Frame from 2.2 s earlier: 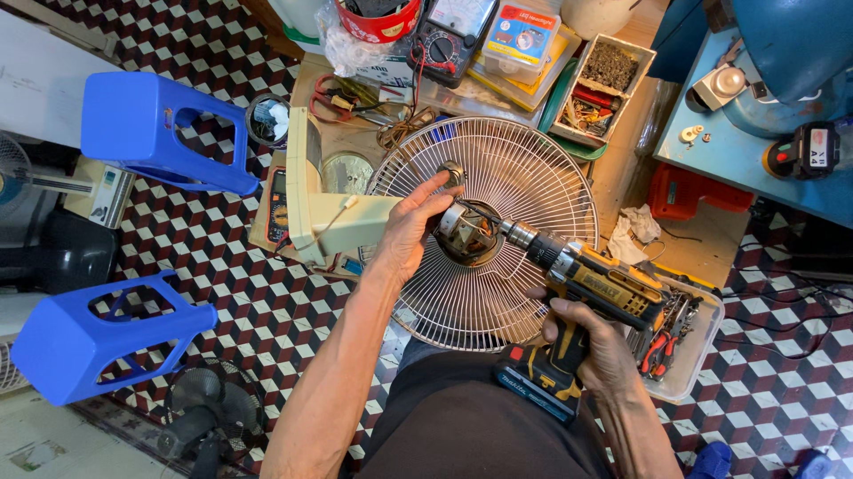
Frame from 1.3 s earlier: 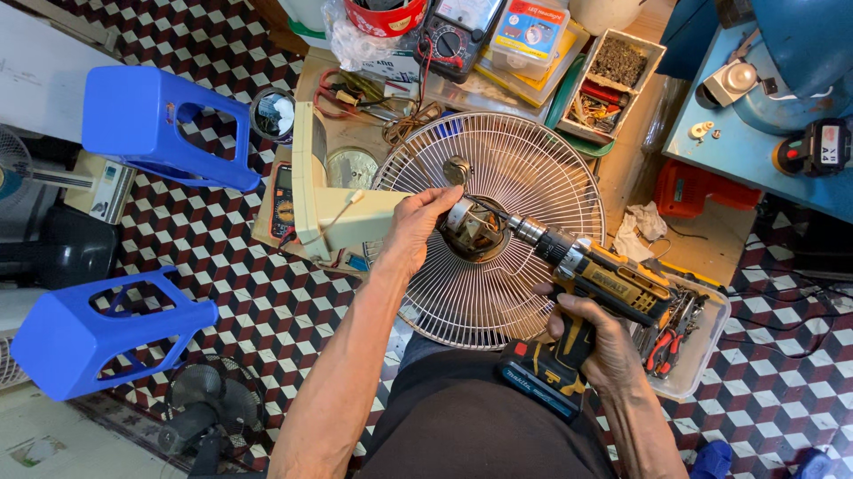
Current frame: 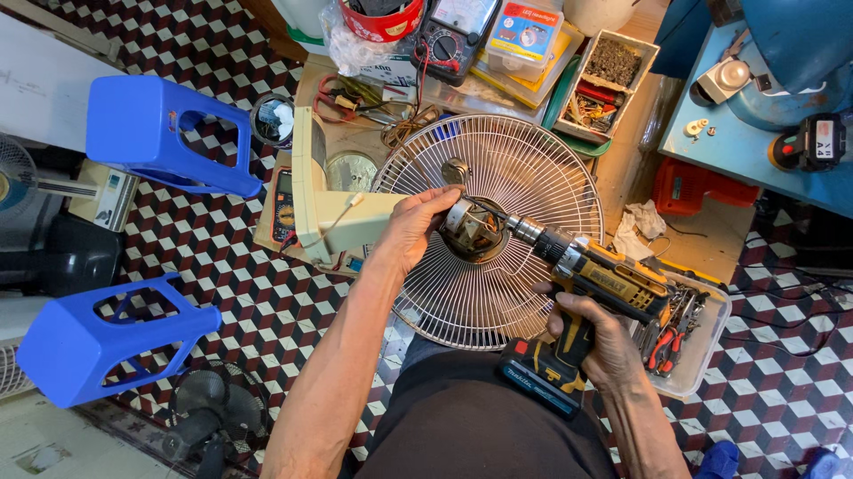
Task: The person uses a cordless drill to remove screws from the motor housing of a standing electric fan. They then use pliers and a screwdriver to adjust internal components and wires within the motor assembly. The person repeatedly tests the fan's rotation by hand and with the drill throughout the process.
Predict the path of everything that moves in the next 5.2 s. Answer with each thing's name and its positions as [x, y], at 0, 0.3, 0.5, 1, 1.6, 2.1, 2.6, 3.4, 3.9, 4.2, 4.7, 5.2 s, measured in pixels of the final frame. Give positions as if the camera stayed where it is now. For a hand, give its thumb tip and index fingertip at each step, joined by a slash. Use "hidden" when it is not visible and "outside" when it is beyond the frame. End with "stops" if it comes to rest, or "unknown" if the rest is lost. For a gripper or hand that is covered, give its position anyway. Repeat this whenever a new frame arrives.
yellow and black cordless drill: [594, 287] [596, 286] [596, 287] [593, 287] [593, 284] [626, 315] outside [737, 373] [716, 350] [716, 342] [699, 340] [699, 340]
red and black handled pliers: [665, 345] [665, 345] [665, 345] [665, 345] [665, 345] [665, 345] [665, 345] hidden hidden hidden [684, 378] [665, 423]
left hand: [454, 192]/[460, 191] [454, 191]/[454, 196] [453, 192]/[454, 197] [452, 194]/[448, 196] [451, 192]/[452, 196] [448, 202]/[450, 201] [535, 214]/[522, 191] [579, 329]/[580, 310] [576, 294]/[627, 305] [587, 292]/[621, 304] [654, 228]/[657, 217] [651, 206]/[643, 198]
right hand: [564, 300]/[550, 285] [560, 301]/[545, 285] [563, 302]/[552, 286] [560, 298]/[552, 283] [558, 295]/[546, 295] [558, 318]/[552, 301] [716, 461]/[724, 441] [669, 356]/[666, 348] [667, 362]/[665, 355] [669, 357]/[667, 355] [674, 375]/[663, 385] [676, 421]/[667, 421]

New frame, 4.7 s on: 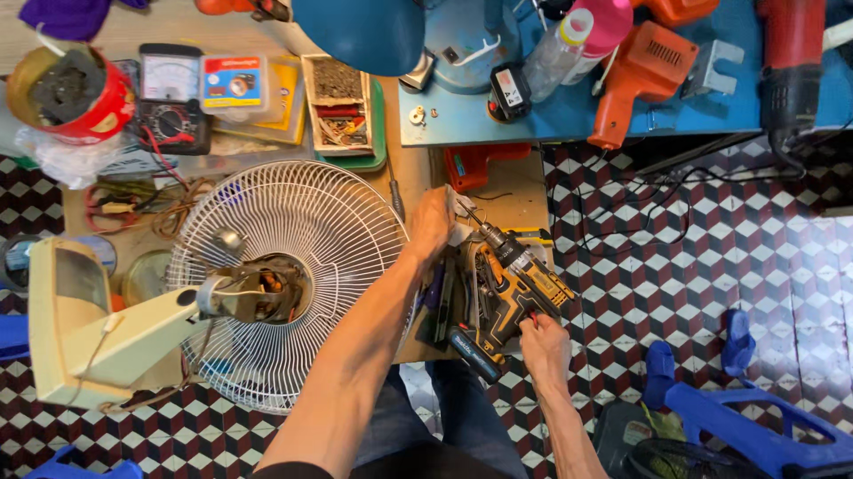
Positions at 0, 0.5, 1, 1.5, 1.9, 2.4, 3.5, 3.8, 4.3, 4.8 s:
red and black handled pliers: [536, 319] [535, 368] [597, 329] [500, 269] [304, 338] [254, 357] [265, 386] [280, 390] [273, 397] [292, 372]
crumpled white tissue: [458, 204] [448, 186] [442, 179] [459, 169] [429, 218] stops
cream electric fan with wire guard: [264, 291] [264, 291] [264, 291] [264, 291] [264, 291] [253, 288] [293, 305] [300, 310] [290, 316] [277, 313]
left hand: [452, 199]/[451, 189] [442, 181]/[434, 177] [430, 169]/[438, 188] [433, 158]/[409, 137] [264, 332]/[323, 313] [238, 303]/[253, 281] [276, 328]/[297, 321] [281, 338]/[302, 331] [270, 340]/[294, 332] [261, 336]/[283, 326]
right hand: [527, 320]/[526, 333] [541, 362]/[541, 363] [623, 369]/[609, 327] [507, 274]/[492, 312] [302, 348]/[333, 377] [247, 374]/[248, 331] [247, 401]/[283, 386] [264, 402]/[288, 405] [258, 400]/[282, 411] [278, 366]/[296, 373]

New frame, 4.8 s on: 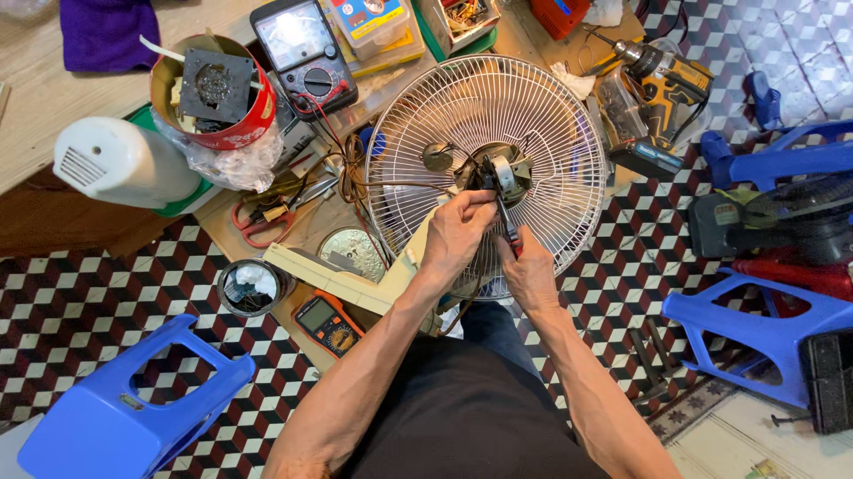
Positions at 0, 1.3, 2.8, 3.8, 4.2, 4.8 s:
red and black handled pliers: [512, 236] [508, 239] [503, 242] [526, 268] [515, 244] [509, 246]
right hand: [496, 239]/[511, 239] [496, 247]/[504, 232] [490, 245]/[499, 233] [519, 276]/[524, 286] [512, 258]/[521, 243] [499, 250]/[507, 263]

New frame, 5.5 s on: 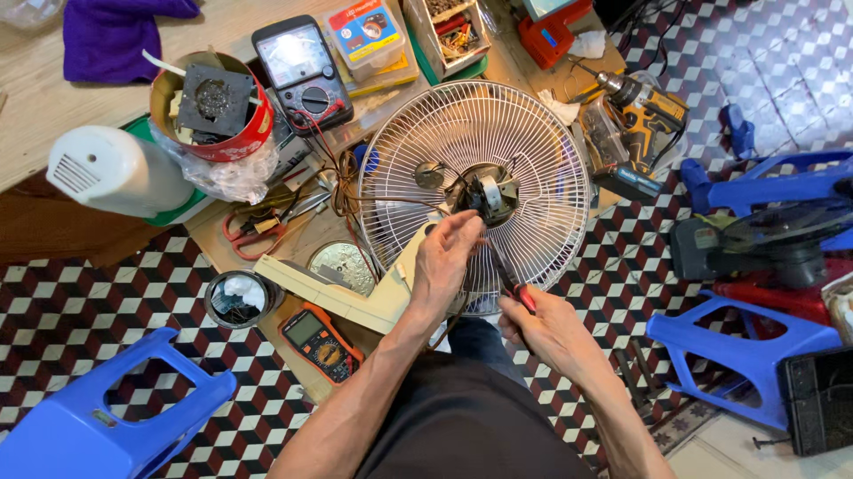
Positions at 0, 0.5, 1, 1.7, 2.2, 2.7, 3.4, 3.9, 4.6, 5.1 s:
red and black handled pliers: [518, 290] [498, 170] [440, 109] [426, 109] [427, 102] [420, 106] [420, 91] [426, 122] [427, 124] [426, 91]
cream electric fan with wire guard: [485, 196] [460, 181] [458, 175] [455, 175] [457, 174] [457, 175] stops
left hand: [475, 224]/[476, 213] [455, 186]/[470, 182] [424, 171]/[444, 165] [450, 170]/[411, 149] [457, 159]/[412, 142] [460, 166]/[410, 146] [461, 165]/[408, 142] [462, 168]/[413, 149] [464, 168]/[413, 148] [462, 177]/[415, 146]
right hand: [503, 298]/[505, 319] [546, 163]/[543, 116] [437, 6]/[395, 9] [383, 24]/[390, 45] [386, 16]/[392, 29] [366, 40]/[384, 42] [386, 69]/[388, 69] [377, 59]/[381, 52] [385, 44]/[387, 57] [395, 67]/[386, 66]

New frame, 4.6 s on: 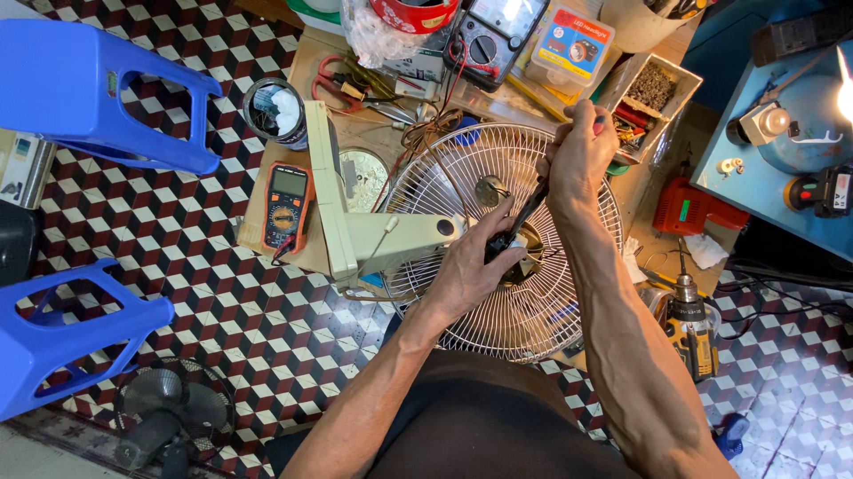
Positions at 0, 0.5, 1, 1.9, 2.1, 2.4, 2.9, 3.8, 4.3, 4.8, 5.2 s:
red and black handled pliers: [540, 193] [564, 175] [542, 182] [535, 196] [529, 211] [537, 191] [687, 340] [640, 270] stops
cream electric fan with wire guard: [510, 250] [508, 250] [511, 250] [513, 252] [509, 256] [508, 260] [506, 262] [476, 228] [469, 225] [473, 226] [481, 228]
left hand: [524, 253]/[509, 197] [516, 257]/[512, 197] [524, 253]/[512, 201] [525, 257]/[515, 211] [519, 257]/[503, 214] [521, 261]/[509, 216] [510, 236]/[510, 236] [451, 214]/[451, 213] [445, 211]/[443, 208] [449, 212]/[449, 209] [453, 210]/[453, 208]
right hand: [581, 108]/[571, 118] [564, 134]/[560, 125] [555, 107]/[554, 122] [567, 102]/[558, 127] [567, 100]/[567, 112] [577, 97]/[596, 80] [740, 347]/[720, 340] [606, 315]/[605, 300] [540, 271]/[540, 261] [509, 236]/[512, 211] [533, 217]/[526, 208]

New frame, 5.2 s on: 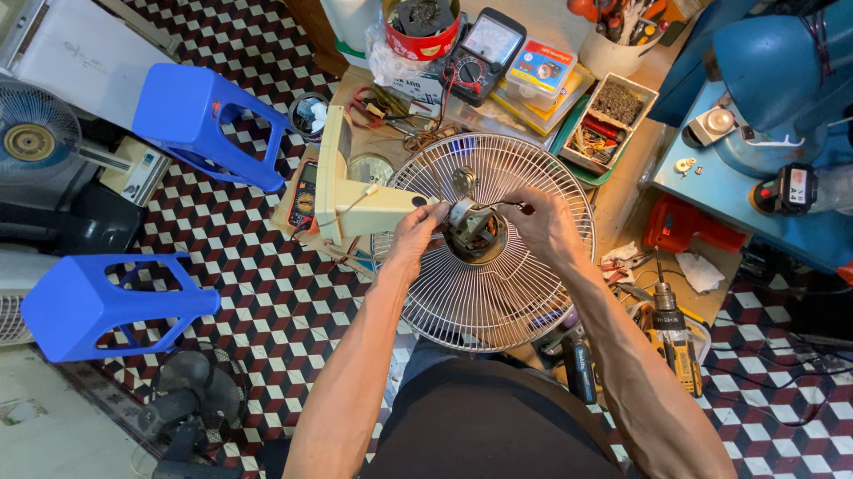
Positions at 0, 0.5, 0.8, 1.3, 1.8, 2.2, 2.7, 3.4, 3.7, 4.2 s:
cream electric fan with wire guard: [472, 230] [482, 238] [499, 251] [501, 262] [501, 262] [501, 262] [515, 270] [479, 252] [483, 259] [483, 265]
brown power cord: [429, 136] [429, 136] [429, 136] [445, 187] [444, 190] [451, 193] [452, 187] [438, 188] [434, 187] [438, 198]
left hand: [443, 207]/[447, 209] [444, 217]/[453, 214] [458, 249]/[465, 238] [437, 172]/[446, 165] [402, 186]/[413, 172] [320, 191]/[325, 187] [328, 209]/[349, 218] [366, 201]/[374, 180] [426, 258]/[442, 218] [436, 267]/[451, 243]
right hand: [504, 209]/[501, 203] [529, 222]/[531, 215] [544, 241]/[553, 235] [549, 279]/[570, 268] [458, 274]/[463, 270] [450, 268]/[458, 262] [452, 265]/[464, 262] [394, 272]/[427, 252] [404, 280]/[417, 271] [441, 283]/[449, 272]

